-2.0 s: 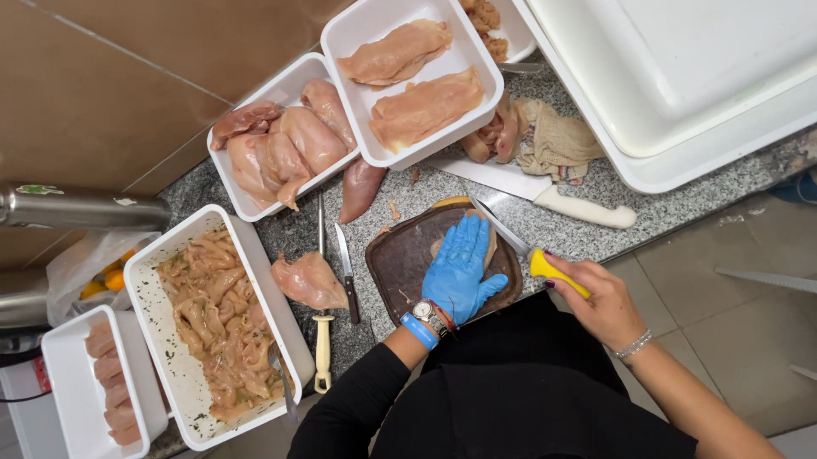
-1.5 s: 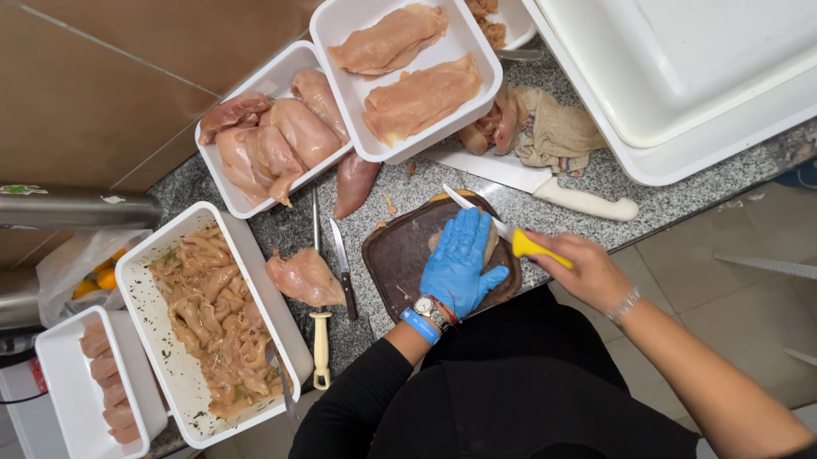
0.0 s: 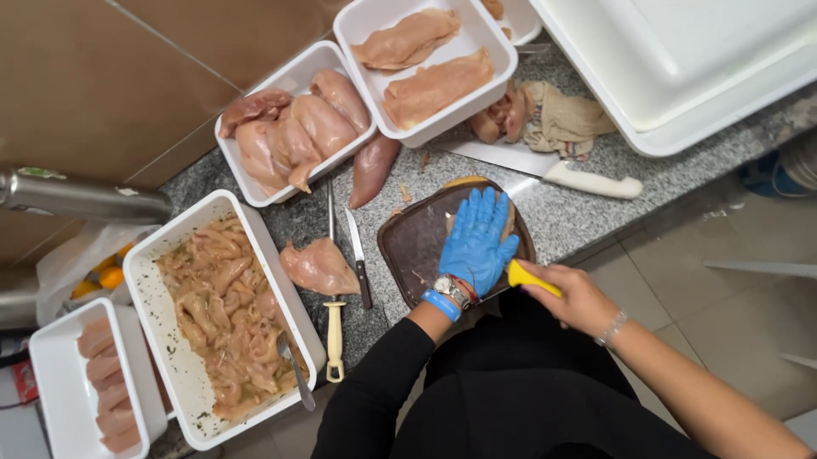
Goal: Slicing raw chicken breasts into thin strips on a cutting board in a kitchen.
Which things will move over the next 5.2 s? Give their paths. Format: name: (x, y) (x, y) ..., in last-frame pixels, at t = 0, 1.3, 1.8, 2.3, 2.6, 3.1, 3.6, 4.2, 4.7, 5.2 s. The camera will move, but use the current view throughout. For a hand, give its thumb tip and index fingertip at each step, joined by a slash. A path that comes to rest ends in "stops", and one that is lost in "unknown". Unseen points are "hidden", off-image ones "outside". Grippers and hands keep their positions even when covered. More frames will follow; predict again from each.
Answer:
yellow-handled knife: (508, 268) (600, 323) (570, 295) (509, 301) (519, 274) (545, 229) (605, 220) (598, 263) (534, 285) (504, 272)
thin chicken fillet: (485, 227) (485, 227) (485, 227) (485, 227) (485, 227) (485, 227) (491, 233) (477, 211) (464, 220) (464, 220)
thin chicken slice: hidden (491, 213) (440, 219) (378, 210) (355, 80) (410, 105) (433, 94) stops
left hand: (515, 239)/(502, 196) (525, 219)/(492, 207) (423, 207)/(423, 208) (379, 194)/(370, 186) (369, 68)/(346, 68) (377, 80)/(370, 81) (499, 221)/(504, 192) (453, 209)/(456, 210) (451, 267)/(450, 255) (477, 241)/(435, 212)
right hand: (527, 293)/(517, 262) (620, 360)/(610, 325) (588, 325)/(584, 290) (533, 318)/(519, 287) (545, 297)/(532, 264) (565, 250)/(558, 223) (625, 253)/(621, 222) (620, 294)/(611, 263) (555, 313)/(544, 282) (519, 299)/(510, 267)

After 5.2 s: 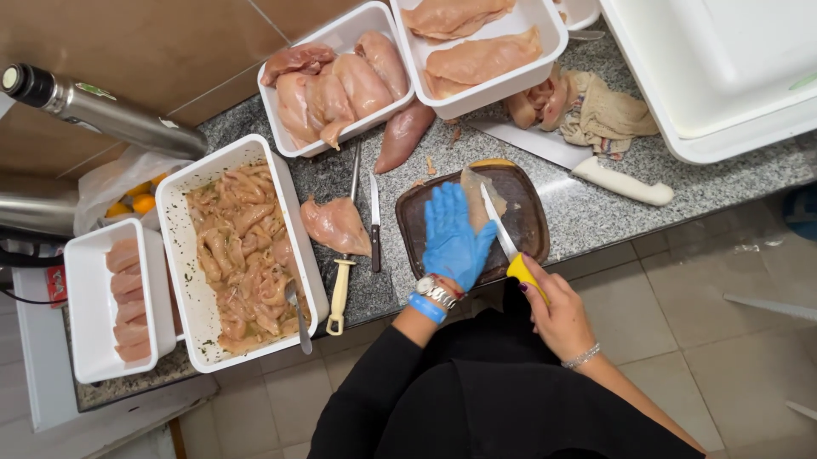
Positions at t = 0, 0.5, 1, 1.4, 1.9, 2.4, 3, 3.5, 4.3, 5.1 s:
yellow-handled knife: (514, 259) (505, 250) (497, 242) (503, 260) (514, 289) (529, 314) (519, 258) (499, 252) (525, 301) (572, 271)
left hand: (492, 224)/(456, 187) (500, 218)/(460, 184) (499, 217)/(461, 183) (502, 218)/(463, 184) (487, 215)/(462, 183) (463, 228)/(467, 228) (471, 202)/(448, 197) (459, 199)/(448, 204) (452, 209)/(442, 211) (455, 216)/(425, 189)
right hand: (525, 288)/(522, 255) (518, 277)/(516, 246) (510, 270)/(506, 240) (516, 289)/(512, 258) (532, 313)/(524, 284) (546, 341)/(538, 308) (532, 287)/(529, 255) (513, 279)/(509, 248) (545, 329)/(536, 293) (593, 299)/(597, 270)

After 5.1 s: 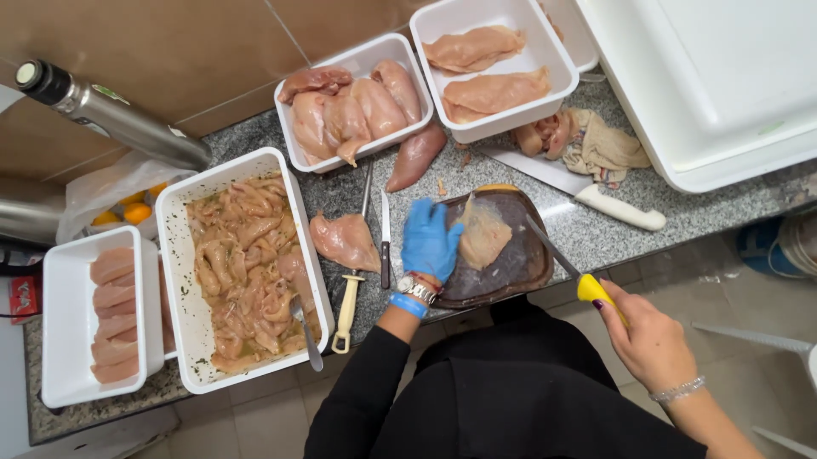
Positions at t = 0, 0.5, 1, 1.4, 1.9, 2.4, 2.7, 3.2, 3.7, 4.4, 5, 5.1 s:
yellow-handled knife: (580, 279) (583, 237) (567, 221) (562, 214) stops
white tray of chicken fillets: (493, 66) (493, 66) (493, 66) (493, 66) (493, 66) (493, 66) (493, 66) (493, 66) (493, 66) (396, 75) (77, 302) (74, 306)
thin chicken fillet: (483, 235) (480, 236) (483, 51) (475, 96) (97, 285) stops
left hand: (465, 227)/(436, 201) (474, 224)/(473, 226) (475, 48)/(474, 59) (436, 60)/(436, 59) (530, 62)/(498, 29) (401, 180)/(398, 158) (326, 260)/(298, 206) (174, 371)/(176, 332) (196, 331)/(215, 299) (226, 350)/(234, 318) (164, 401)/(161, 395) (155, 387)/(157, 387)
right hand: (601, 305)/(603, 278) (603, 264)/(608, 236) (587, 226)/(590, 188) (599, 202)/(597, 172) (571, 194)/(564, 178) (471, 241)/(465, 227) (414, 307)/(408, 301) (332, 350)/(335, 337) (491, 97)/(481, 128) (466, 166)/(452, 135) (156, 301)/(165, 302) (151, 301)/(161, 305)

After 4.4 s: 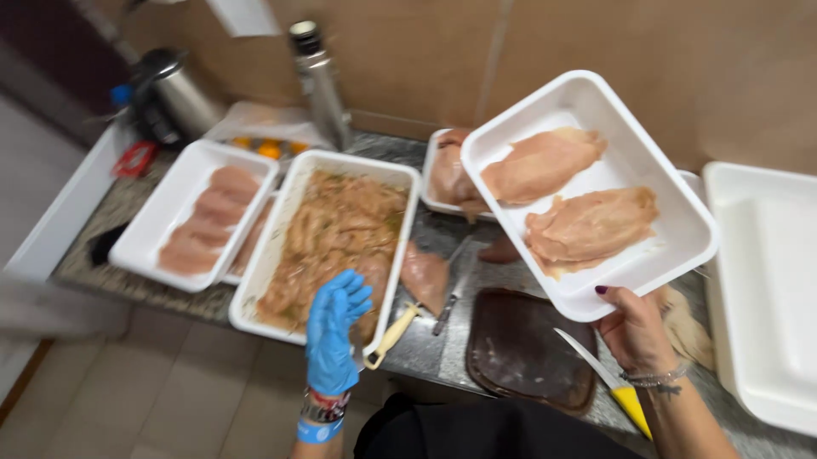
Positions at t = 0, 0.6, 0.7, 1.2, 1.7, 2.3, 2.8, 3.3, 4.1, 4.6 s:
white tray of chicken fillets: (588, 194) (234, 180) (224, 180) (219, 172) (215, 153) stops
raw chicken breast: (425, 277) (425, 277) (425, 277) (425, 277) (425, 277) (425, 277) (434, 246) (440, 250) (501, 285) (498, 307)
left hand: (334, 298)/(346, 277) (216, 298)/(208, 290) (214, 281)/(205, 281) (243, 259)/(231, 253) (267, 273)/(242, 269) (461, 226)/(453, 208) (446, 245)/(411, 232) (450, 232)/(430, 239) (508, 261)/(517, 255) (527, 297)/(519, 282)
right hand: (605, 293)/(600, 262) (287, 221)/(286, 225) (277, 217)/(275, 224) (274, 200)/(273, 213) (366, 240)/(368, 245) (647, 355)/(637, 368) (635, 331)/(636, 348) (624, 335)/(621, 345) (630, 337)/(627, 348) (635, 409)/(640, 396)

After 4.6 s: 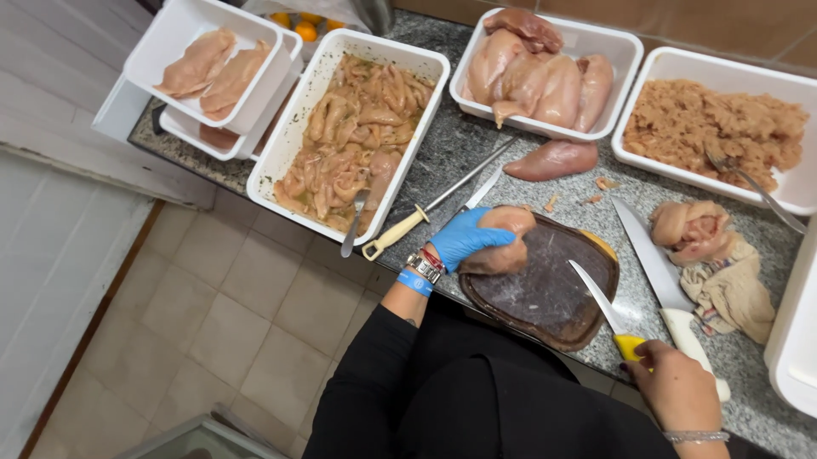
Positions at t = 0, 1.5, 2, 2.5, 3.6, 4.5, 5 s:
yellow-handled knife: (620, 334) (619, 335) (598, 352) (609, 315) (587, 290) (566, 307) (550, 316)
raw chicken breast: (498, 241) (531, 276) (545, 273) stops
left hand: (508, 234)/(513, 216) (496, 315)/(489, 300) (579, 268)/(576, 190) (527, 335)/(535, 250) (562, 316)/(566, 254) (566, 304)/(570, 251) (566, 305)/(573, 252)
right hand: (627, 366)/(640, 355) (613, 368)/(633, 351) (583, 383)/(614, 366) (610, 342)/(619, 321) (591, 319)/(598, 302) (566, 339)/(574, 319) (555, 349)/(559, 329)

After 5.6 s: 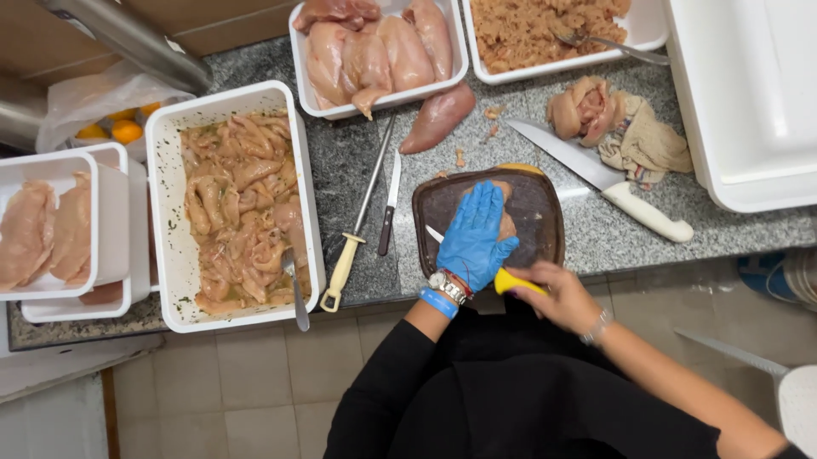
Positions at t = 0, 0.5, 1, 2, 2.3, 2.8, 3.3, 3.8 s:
yellow-handled knife: (495, 277) (501, 298) (512, 338) (580, 264) (546, 253) (559, 209) (549, 217) (549, 217)
small chicken slice: hidden hidden hidden (411, 270) (250, 197) (251, 182) stops
left hand: (516, 241)/(497, 191) (523, 240)/(500, 190) (521, 242)/(495, 196) (416, 249)/(414, 243) (238, 158)/(244, 174) (283, 181)/(307, 159) (410, 180)/(419, 164) (327, 386)/(314, 361)
right hand: (516, 292)/(508, 272) (523, 316)/(515, 295) (536, 351)/(526, 328) (611, 287)/(603, 254) (577, 271)/(566, 241) (573, 236)/(582, 219) (419, 248)/(424, 241) (387, 200)/(379, 182)

